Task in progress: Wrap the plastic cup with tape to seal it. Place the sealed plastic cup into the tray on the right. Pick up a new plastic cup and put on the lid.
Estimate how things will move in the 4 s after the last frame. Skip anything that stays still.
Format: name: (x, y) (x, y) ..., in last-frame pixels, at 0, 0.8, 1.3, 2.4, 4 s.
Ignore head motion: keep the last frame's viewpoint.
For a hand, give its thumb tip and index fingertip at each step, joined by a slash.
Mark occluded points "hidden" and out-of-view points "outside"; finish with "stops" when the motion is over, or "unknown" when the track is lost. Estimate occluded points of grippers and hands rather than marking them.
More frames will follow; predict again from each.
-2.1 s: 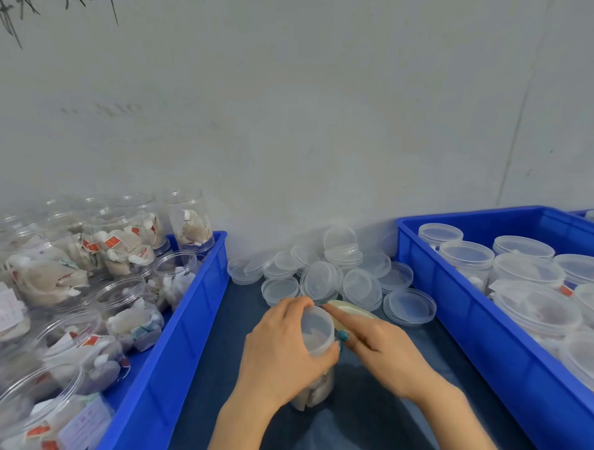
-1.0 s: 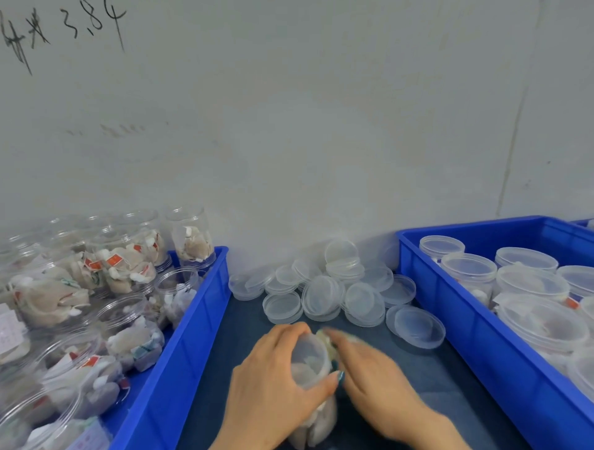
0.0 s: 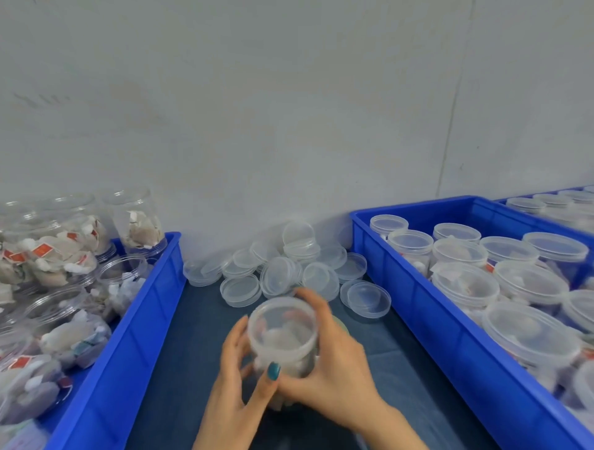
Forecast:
clear plastic cup with sachets: (283, 351) (505, 263) (515, 281) (529, 293) hidden
left hand: (291, 372)/(255, 317) (265, 384)/(279, 364) (272, 392)/(286, 377) (278, 400)/(288, 389) outside
right hand: (262, 381)/(289, 290) (470, 251)/(554, 239) (478, 257)/(554, 243) (501, 272)/(535, 240) outside

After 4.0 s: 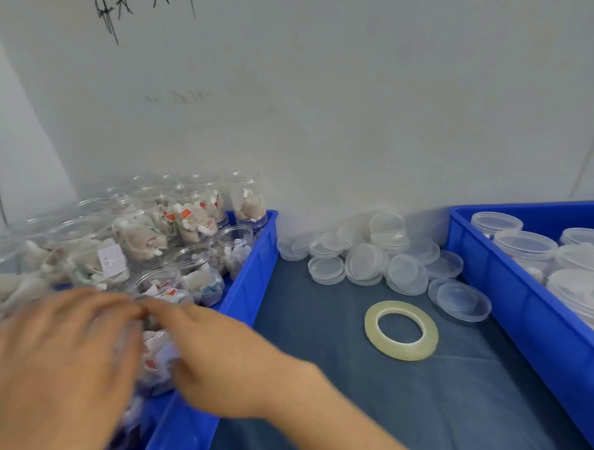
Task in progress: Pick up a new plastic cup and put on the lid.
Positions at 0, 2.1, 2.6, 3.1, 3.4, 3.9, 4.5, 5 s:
clear plastic cup with sachets: hidden (356, 330) (360, 324) (367, 320) (368, 325) (379, 320) (374, 351) (358, 325)
translucent round plastic lid: (327, 268) (327, 268) (327, 266) (331, 286) (375, 296) (379, 295) (373, 305) (357, 301)
left hand: (135, 340)/(137, 327) (322, 299)/(312, 274) (340, 273)/(315, 263) (338, 323)/(338, 269) (399, 327)/(391, 269) (405, 314)/(381, 278) (381, 336)/(399, 302) (359, 330)/(376, 286)
right hand: (190, 350)/(157, 297) (336, 362)/(356, 302) (336, 361)/(359, 300) (345, 350)/(370, 297) (346, 347)/(367, 300) (344, 348)/(360, 302) (367, 374)/(348, 322) (405, 363)/(399, 324)

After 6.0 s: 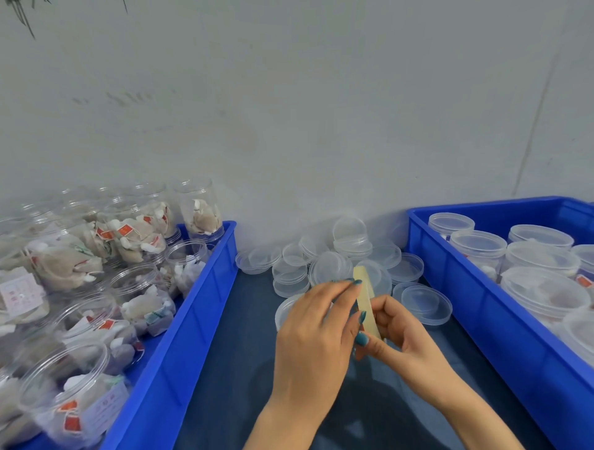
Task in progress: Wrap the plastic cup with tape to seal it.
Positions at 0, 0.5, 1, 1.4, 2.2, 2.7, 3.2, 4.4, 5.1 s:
roll of clear yellowish tape: (367, 304) (368, 318) (380, 311) (375, 319) (401, 301) (394, 303) (382, 310) (356, 320) (357, 354)
clear plastic cup with sachets: (290, 325) (290, 325) (290, 325) (290, 325) (290, 325) (290, 325) (290, 325) (308, 358) (307, 363)
translucent round plastic lid: (291, 312) (291, 312) (291, 312) (291, 312) (291, 312) (291, 312) (291, 312) (310, 320) (312, 337)
left hand: (355, 310)/(356, 283) (354, 308)/(349, 309) (362, 320)/(353, 313) (350, 316)/(347, 320) (285, 358)/(279, 354) (290, 363)/(277, 377) (279, 355)/(269, 358) (308, 355)/(306, 319) unknown
right hand: (354, 337)/(354, 321) (343, 347)/(345, 337) (361, 337)/(365, 333) (365, 351)/(369, 343) (371, 320)/(407, 332) (366, 322)/(400, 334) (358, 319)/(391, 335) (338, 337)/(359, 338) (308, 382)/(298, 325)

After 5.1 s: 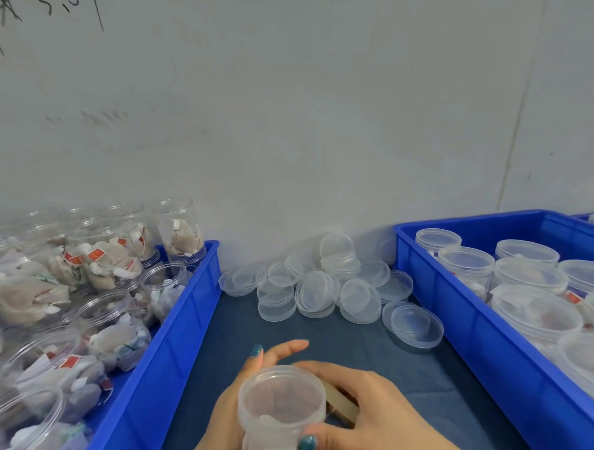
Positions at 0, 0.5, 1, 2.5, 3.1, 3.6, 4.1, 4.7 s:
roll of clear yellowish tape: (340, 401) (356, 366) (341, 362) (346, 378) (347, 363) (358, 374) (352, 365) (341, 377)
clear plastic cup with sachets: (281, 418) (311, 390) (273, 402) (285, 398) (283, 425) (299, 416) (289, 406) (298, 410)
translucent round plastic lid: (281, 397) (310, 355) (272, 354) (288, 361) (286, 362) (302, 364) (284, 375) (296, 383)
right hand: (286, 432)/(278, 361) (307, 397)/(318, 329) (321, 382)/(306, 336) (321, 394)/(309, 328) (331, 367)/(315, 331) (322, 393)/(313, 332) (324, 388)/(307, 335) (314, 398)/(300, 347)

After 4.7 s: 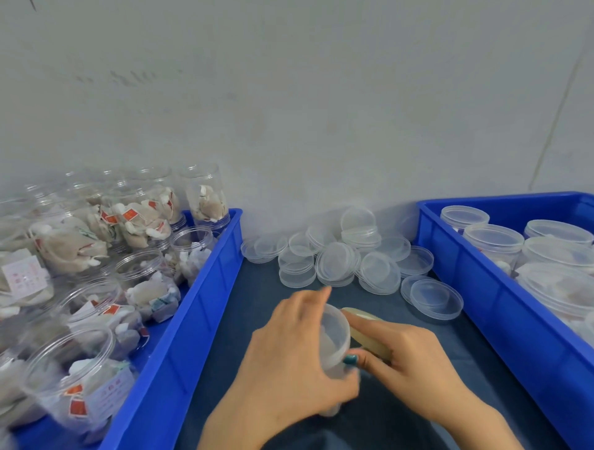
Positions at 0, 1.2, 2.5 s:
roll of clear yellowish tape: (368, 334) (406, 302) (384, 317)
clear plastic cup with sachets: (328, 360) (346, 354) (324, 348)
translucent round plastic lid: (329, 334) (347, 323) (327, 311)
left hand: (367, 378)/(336, 279) (366, 334)/(343, 308) (351, 318)/(337, 292)
right hand: (343, 351)/(329, 306) (380, 347)/(377, 339) (362, 330)/(342, 300)

